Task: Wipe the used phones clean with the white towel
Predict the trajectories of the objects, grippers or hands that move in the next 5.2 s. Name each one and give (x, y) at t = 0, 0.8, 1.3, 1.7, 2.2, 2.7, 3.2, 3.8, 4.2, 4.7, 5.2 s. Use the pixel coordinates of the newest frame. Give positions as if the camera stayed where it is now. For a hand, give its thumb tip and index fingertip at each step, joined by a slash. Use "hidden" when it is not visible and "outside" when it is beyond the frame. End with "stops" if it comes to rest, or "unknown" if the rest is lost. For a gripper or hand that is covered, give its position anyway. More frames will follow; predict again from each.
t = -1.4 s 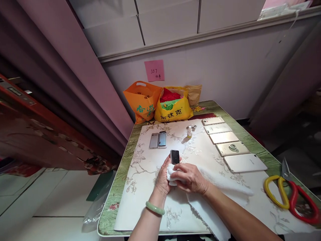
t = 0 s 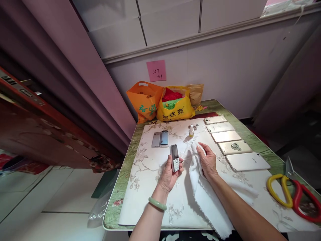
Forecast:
white keypad phone: (175, 158) (179, 156) (181, 161) (179, 157) (180, 159) (178, 156) (178, 160) (176, 158) (175, 157) (177, 158) (179, 160)
white towel: (206, 191) (212, 185) (203, 183) (218, 186) (203, 181) (216, 180) (207, 183) (217, 184) (219, 182) (216, 180) (210, 182)
left hand: (170, 155)/(179, 157) (178, 159)/(178, 151) (180, 161)/(180, 154) (178, 160)/(177, 152) (178, 159)/(179, 154) (172, 154)/(177, 153) (176, 158)/(177, 154) (172, 156)/(178, 152) (169, 155)/(176, 152) (173, 156)/(177, 154) (174, 156)/(177, 151)
right hand: (197, 147)/(197, 144) (183, 175)/(177, 171) (184, 150)/(181, 146) (184, 167)/(180, 162) (186, 149)/(184, 143) (178, 169)/(175, 165) (181, 148)/(180, 143) (178, 177)/(174, 175) (182, 168)/(178, 162) (179, 162)/(175, 158) (184, 147)/(182, 143)

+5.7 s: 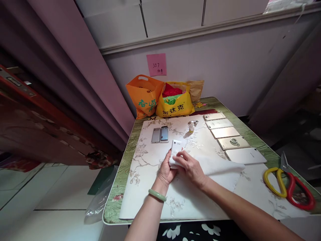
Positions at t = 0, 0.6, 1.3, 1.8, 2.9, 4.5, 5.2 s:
white keypad phone: (176, 151) (176, 154) (177, 150) hidden (177, 157) hidden hidden
white towel: (216, 173) (214, 171) (217, 170) (218, 173) (207, 181) (207, 175) (212, 179)
right hand: (177, 162)/(172, 158) (179, 154)/(174, 152) (179, 162)/(172, 156) (177, 171)/(171, 160) (185, 142)/(182, 136) (170, 156)/(168, 144) (176, 162)/(172, 151)

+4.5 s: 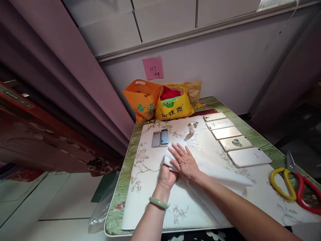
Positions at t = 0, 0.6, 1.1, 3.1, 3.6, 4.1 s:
white keypad phone: hidden hidden hidden (175, 164) (177, 162) (178, 153)
white towel: (211, 179) (216, 185) (219, 183) (201, 193) (201, 192) (213, 196)
left hand: (170, 157)/(172, 149) (173, 158)/(174, 156) unknown
right hand: (172, 161)/(168, 149) (178, 167)/(173, 156) (177, 171)/(172, 160) (177, 151)/(175, 142) (189, 152)/(189, 141) (178, 169)/(173, 160)

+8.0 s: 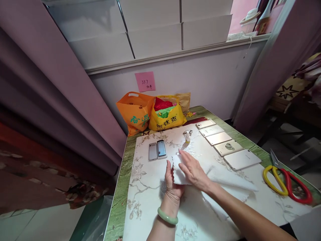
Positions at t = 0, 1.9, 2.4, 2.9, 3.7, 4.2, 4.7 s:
white keypad phone: hidden hidden (201, 176) (182, 168) (182, 170) (180, 161) (180, 161)
white towel: (217, 184) (204, 213) (207, 193) (210, 171) (224, 182) (228, 189) (230, 193)
right hand: (179, 166)/(179, 150) (186, 163)/(189, 160) unknown

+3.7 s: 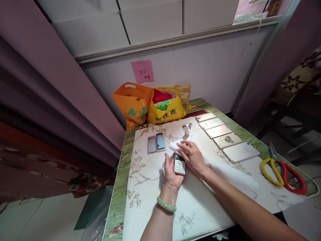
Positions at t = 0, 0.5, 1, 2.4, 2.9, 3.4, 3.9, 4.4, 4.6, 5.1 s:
white keypad phone: (180, 163) (178, 154) (178, 154) (178, 154) (181, 163) (176, 155) (179, 162) (176, 159) (177, 160) (176, 156)
white towel: (221, 174) (224, 180) (227, 184) (222, 181) (222, 178) (225, 187) (216, 170) (214, 170) (209, 172) (223, 183)
right hand: (180, 149)/(176, 144) (178, 165)/(174, 160) (179, 169)/(175, 163) (177, 173)/(170, 160) (180, 149)/(177, 141) (177, 175)/(168, 165) (179, 147)/(178, 138) (183, 148)/(182, 141) (183, 149)/(181, 140) (182, 170)/(175, 163)

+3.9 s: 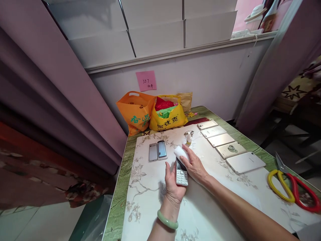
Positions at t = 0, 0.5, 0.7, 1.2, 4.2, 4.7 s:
white keypad phone: (182, 171) (178, 169) (180, 170) (179, 165) hidden (184, 175)
white towel: (221, 182) (219, 181) (213, 183) (229, 196) (233, 186) (204, 176)
right hand: (182, 155)/(181, 146) (186, 156)/(184, 149) (186, 158)/(183, 149) (185, 180)/(178, 173) (188, 187)/(181, 179) (192, 152)/(187, 149)

